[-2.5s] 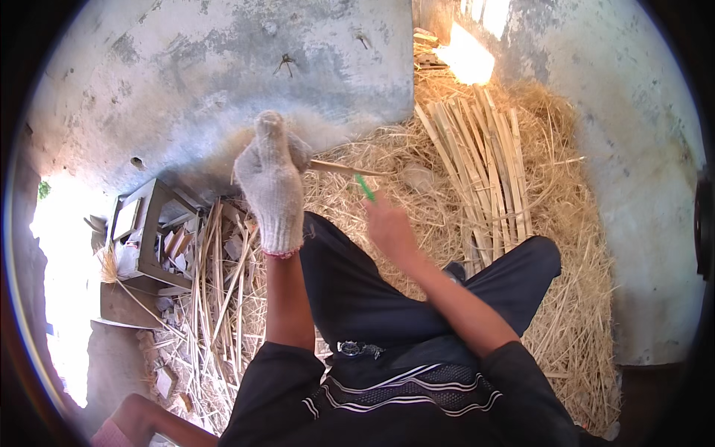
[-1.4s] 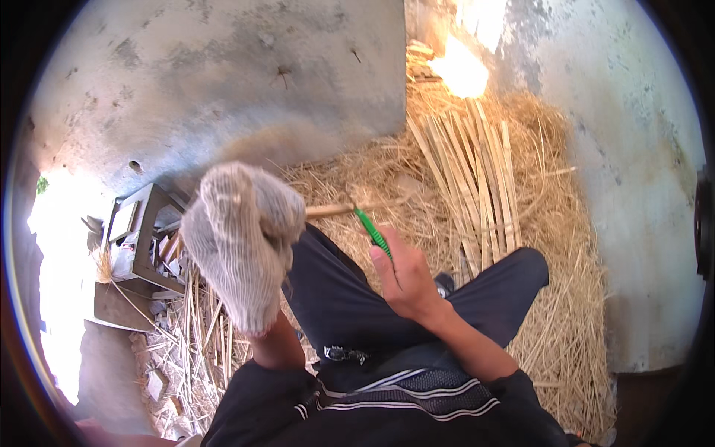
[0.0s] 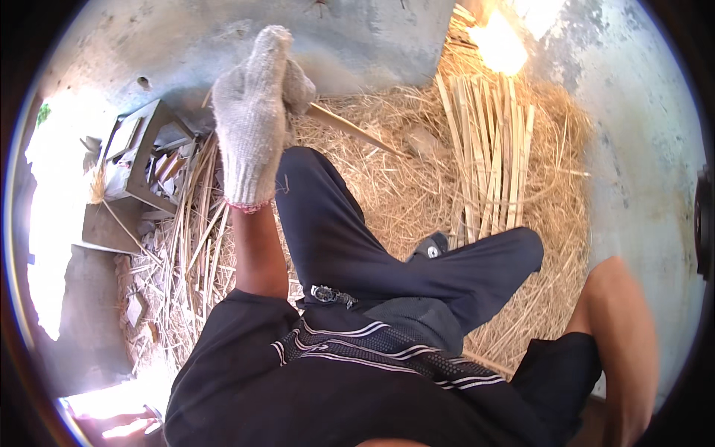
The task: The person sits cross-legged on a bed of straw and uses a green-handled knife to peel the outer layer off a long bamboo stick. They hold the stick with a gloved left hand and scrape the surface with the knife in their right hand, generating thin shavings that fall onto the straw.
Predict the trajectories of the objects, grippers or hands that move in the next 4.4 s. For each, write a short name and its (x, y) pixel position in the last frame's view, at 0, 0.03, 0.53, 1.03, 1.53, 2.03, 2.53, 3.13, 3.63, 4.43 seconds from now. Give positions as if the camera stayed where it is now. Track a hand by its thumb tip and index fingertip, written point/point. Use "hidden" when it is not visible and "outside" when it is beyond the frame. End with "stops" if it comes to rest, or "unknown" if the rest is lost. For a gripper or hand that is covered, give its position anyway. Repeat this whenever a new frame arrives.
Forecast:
long bamboo stick: (344, 125) (342, 123) (351, 119) (348, 127) (346, 125) (371, 127) (365, 118) (365, 103) (386, 115) (373, 112)
green-handled knife: hidden hidden hidden hidden hidden (373, 157) (382, 152) (434, 154) (380, 163) (386, 162)
left hand: (278, 33)/(291, 90) (279, 31)/(293, 89) (275, 38)/(290, 99) (271, 45)/(287, 101) (280, 56)/(300, 115) (286, 45)/(318, 98) (278, 32)/(307, 93) (288, 20)/(313, 61) (284, 53)/(312, 78) (251, 49)/(291, 74)
right hand: (585, 187)/(579, 168) (584, 187)/(577, 168) (576, 185)/(570, 168) (597, 195)/(592, 178) (624, 194)/(619, 178) (373, 179)/(379, 167) (382, 171)/(389, 169) (431, 176)/(435, 158) (376, 184)/(387, 183) (383, 180)/(391, 179)

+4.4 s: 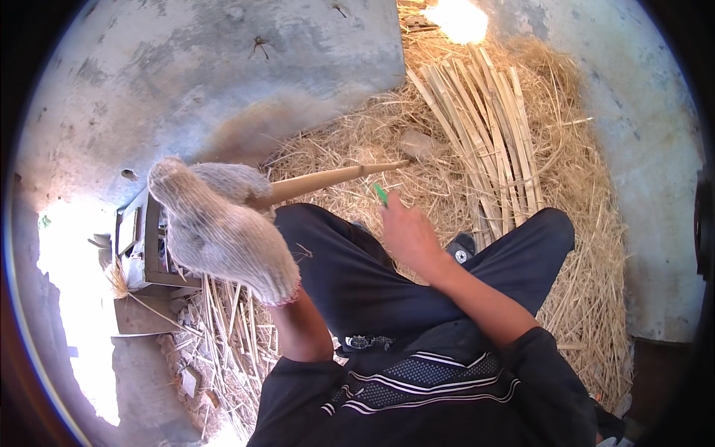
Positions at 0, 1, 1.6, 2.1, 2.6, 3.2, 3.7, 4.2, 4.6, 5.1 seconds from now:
long bamboo stick: (326, 178) (326, 182) (335, 182) (332, 173) (343, 171) (351, 173) (344, 170) (333, 185) (328, 182) (320, 181)
green-handled knife: (380, 193) (369, 193) (357, 200) (336, 200) (374, 190) (365, 195) (374, 206) (368, 207) (365, 192) (348, 195)
left hand: (163, 175)/(222, 172) (159, 178)/(209, 178) (176, 162)/(222, 208) (182, 125)/(224, 171) (191, 130)/(234, 183) (199, 153)/(243, 197) (203, 166)/(244, 207) (176, 183)/(217, 215) (181, 187)/(219, 217) (176, 167)/(220, 210)
right hand: (383, 214)/(391, 209) (368, 216)/(380, 210) (360, 223)/(369, 209) (343, 225)/(355, 214) (377, 210)/(387, 207) (372, 209)/(378, 196) (377, 223)/(379, 214) (367, 221)/(371, 208) (368, 210)/(378, 205) (360, 210)/(371, 202)

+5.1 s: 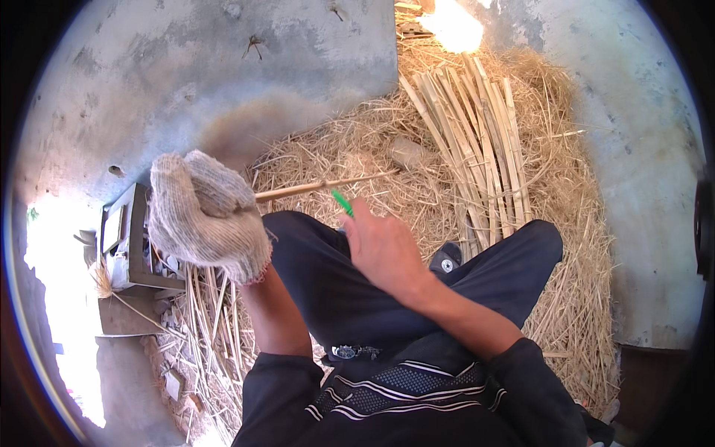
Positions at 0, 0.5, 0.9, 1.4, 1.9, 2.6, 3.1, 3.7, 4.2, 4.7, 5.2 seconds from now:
long bamboo stick: (315, 187) (334, 177) (329, 168) (320, 161) (338, 150) (343, 162) (346, 152) (373, 153) (372, 156) (340, 146) (339, 150)
green-handled knife: (340, 200) (363, 194) (347, 199) (354, 195) (368, 204) (349, 221) (349, 200) (410, 185) (389, 175) (353, 182) (394, 173)
left hand: (163, 165)/(209, 213) (177, 146)/(224, 199) (155, 134)/(208, 153) (111, 141)/(191, 153) (101, 129)/(177, 147) (89, 152)/(147, 207) (103, 118)/(147, 162) (117, 95)/(167, 162) (128, 91)/(175, 160) (101, 102)/(151, 156) (112, 103)/(152, 164)
right hand: (351, 216)/(362, 208) (363, 209)/(373, 205) (353, 217)/(360, 204) (356, 209)/(360, 204) (372, 226)/(373, 220) (360, 249)/(368, 240) (350, 227)/(363, 220) (409, 195)/(416, 196) (386, 195)/(391, 195) (355, 203)/(366, 201) (391, 179)/(399, 179)

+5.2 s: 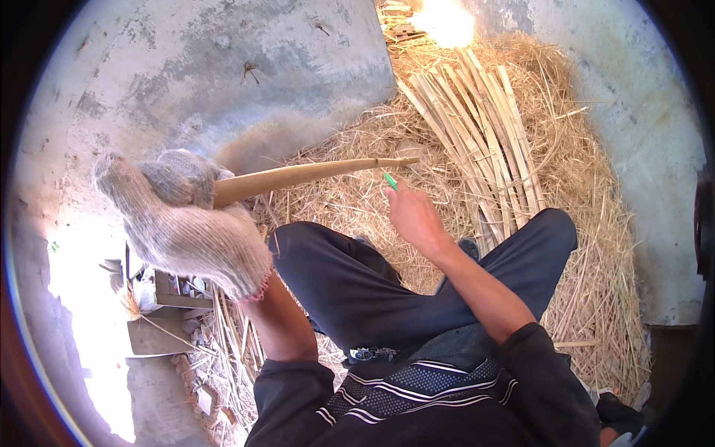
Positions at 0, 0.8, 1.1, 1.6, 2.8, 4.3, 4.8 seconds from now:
long bamboo stick: (304, 172) (310, 175) (300, 177) (324, 179) (321, 176) (335, 171) (329, 173)
green-handled knife: (390, 180) (356, 195) (311, 198) (356, 192) (386, 182) (360, 178) (365, 180)
left hand: (118, 163)/(156, 206) (117, 171)/(155, 232) (116, 163)/(147, 217) (109, 185)/(163, 237) (108, 190)/(165, 226) (97, 193)/(170, 225) (101, 203)/(155, 228)
right hand: (386, 186)/(396, 185) (355, 210)/(366, 208) (323, 215)/(334, 207) (354, 209)/(367, 207) (383, 193)/(389, 193) (360, 194)/(369, 190) (367, 193)/(375, 196)

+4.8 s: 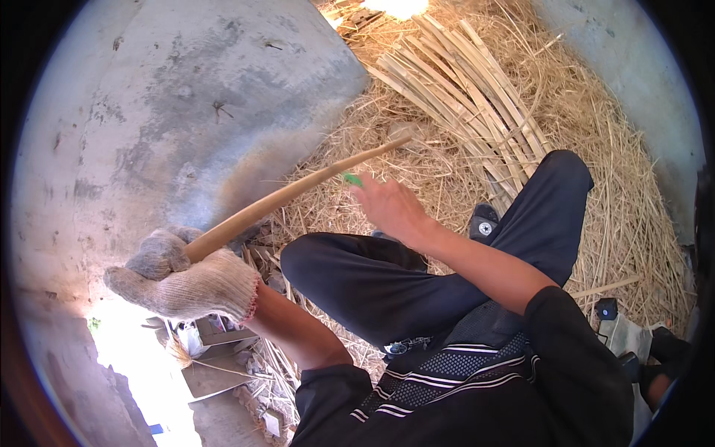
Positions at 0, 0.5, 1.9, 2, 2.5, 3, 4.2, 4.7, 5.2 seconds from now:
long bamboo stick: (293, 190) (295, 189) (302, 204) (307, 195) (306, 206) (304, 210) (303, 192) (291, 191) (288, 199)
green-handled knife: (352, 179) (397, 186) (322, 223) (367, 178) (364, 192) (361, 186) (396, 165) (363, 173) (362, 174)
left hand: (109, 277)/(156, 285) (110, 268)/(161, 280) (116, 293)/(175, 314) (113, 289)/(176, 312) (113, 300)/(175, 319) (116, 296)/(180, 323) (110, 278)/(161, 297) (113, 278)/(154, 285) (115, 290)/(159, 291)
right hand: (357, 190)/(368, 191) (394, 190)/(402, 189) (345, 228)/(352, 219) (372, 203)/(378, 197) (366, 203)/(378, 197) (368, 200)/(380, 195) (397, 171)/(407, 175) (360, 187)/(371, 188) (369, 186)/(375, 189)

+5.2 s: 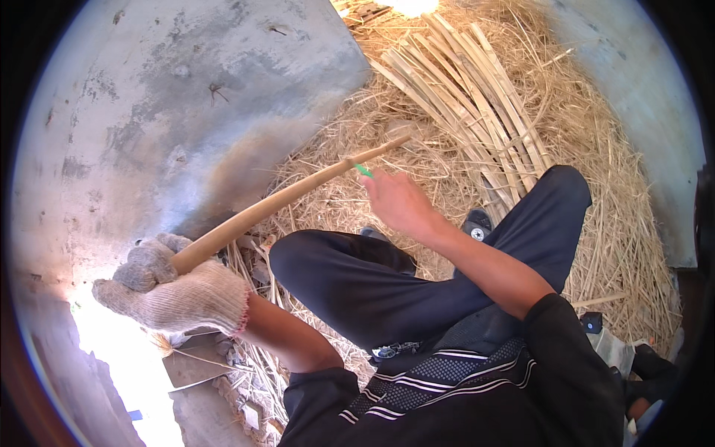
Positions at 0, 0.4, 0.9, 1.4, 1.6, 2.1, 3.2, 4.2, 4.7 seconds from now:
long bamboo stick: (286, 194) (280, 192) (269, 202) (276, 201) (276, 194) (277, 193) (291, 179) (282, 174) (279, 168)
green-handled knife: (362, 170) (320, 184) (326, 188) (314, 206) (352, 176) (369, 185) (398, 167) (349, 162) (351, 155)
left hand: (95, 290)/(141, 293) (92, 278)/(140, 292) (96, 272)/(143, 290) (98, 275)/(149, 298) (95, 273)/(145, 290) (101, 273)/(149, 291) (82, 239)/(126, 280) (83, 229)/(113, 247) (80, 221)/(110, 233)
right hand: (368, 183)/(373, 186) (332, 199)/(345, 192) (342, 200)/(353, 191) (334, 215)/(347, 208) (353, 190)/(361, 184) (377, 193)/(389, 195) (395, 184)/(400, 175) (364, 177)/(368, 177) (371, 169)/(371, 165)

